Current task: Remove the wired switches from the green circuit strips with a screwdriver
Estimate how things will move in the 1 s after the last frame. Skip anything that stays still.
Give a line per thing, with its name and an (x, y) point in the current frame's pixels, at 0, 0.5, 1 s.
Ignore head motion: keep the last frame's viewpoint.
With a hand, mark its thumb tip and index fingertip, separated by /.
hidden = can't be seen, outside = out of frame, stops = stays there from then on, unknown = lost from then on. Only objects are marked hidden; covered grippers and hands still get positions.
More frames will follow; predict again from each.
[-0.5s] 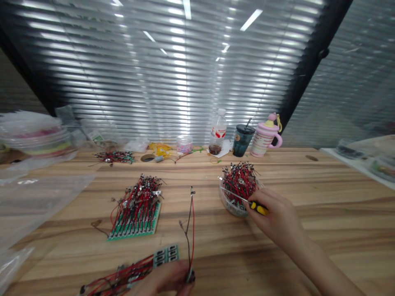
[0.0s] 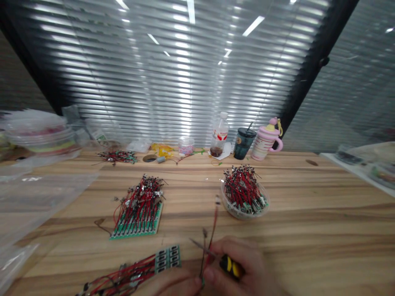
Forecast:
yellow and black screwdriver: (225, 262) (257, 184) (242, 194)
small switch with red and black wires: (208, 249) (256, 177) hidden
right hand: (215, 262)/(209, 259) (243, 188)/(244, 183) (235, 196)/(243, 196)

